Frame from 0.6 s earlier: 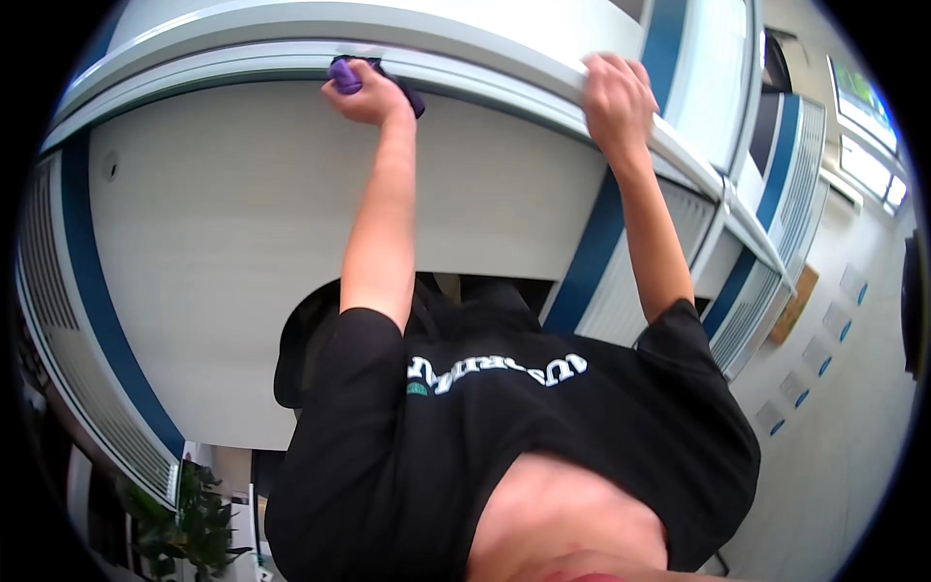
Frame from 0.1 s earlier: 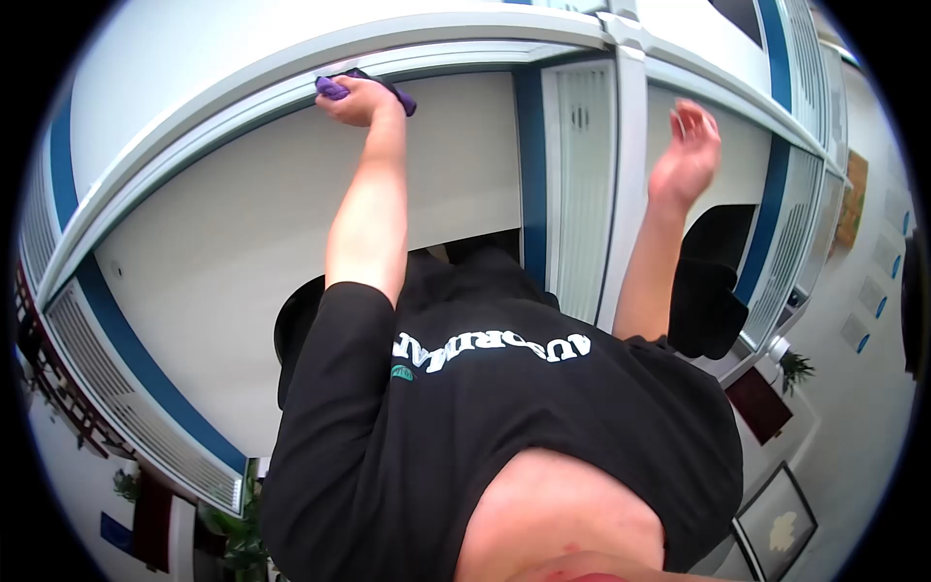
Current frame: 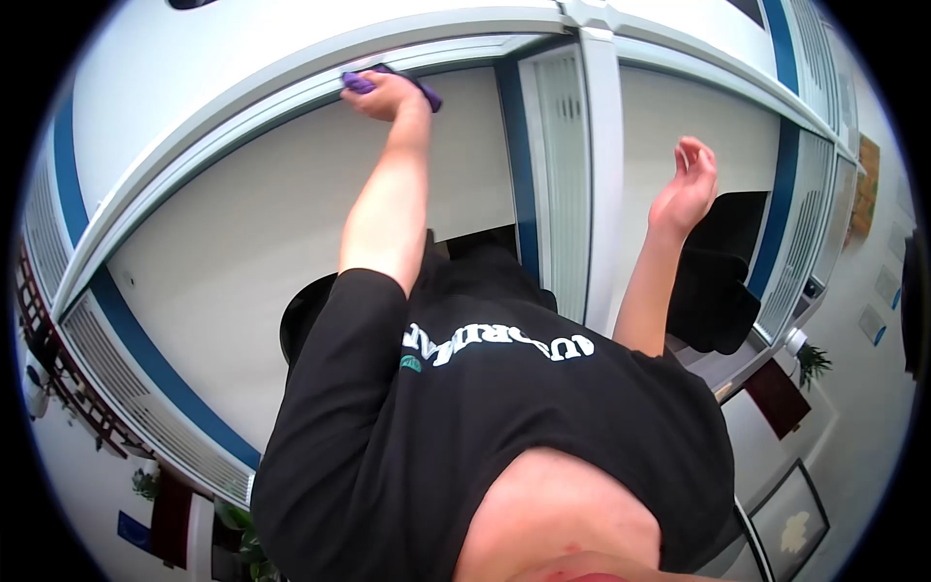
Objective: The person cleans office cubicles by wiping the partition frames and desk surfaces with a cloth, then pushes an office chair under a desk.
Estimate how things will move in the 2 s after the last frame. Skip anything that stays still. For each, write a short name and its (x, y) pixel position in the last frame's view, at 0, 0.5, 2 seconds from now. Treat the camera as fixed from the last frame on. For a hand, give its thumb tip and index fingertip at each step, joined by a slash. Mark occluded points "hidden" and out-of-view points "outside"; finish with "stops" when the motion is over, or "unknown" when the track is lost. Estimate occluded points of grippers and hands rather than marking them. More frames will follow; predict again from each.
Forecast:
purple and black cleaning cloth: (378, 81) (493, 74) (360, 405)
left hand: (362, 79)/(357, 82) (498, 49)/(483, 50) (341, 400)/(338, 394)
right hand: (701, 151)/(687, 136) (650, 216)/(645, 211) outside

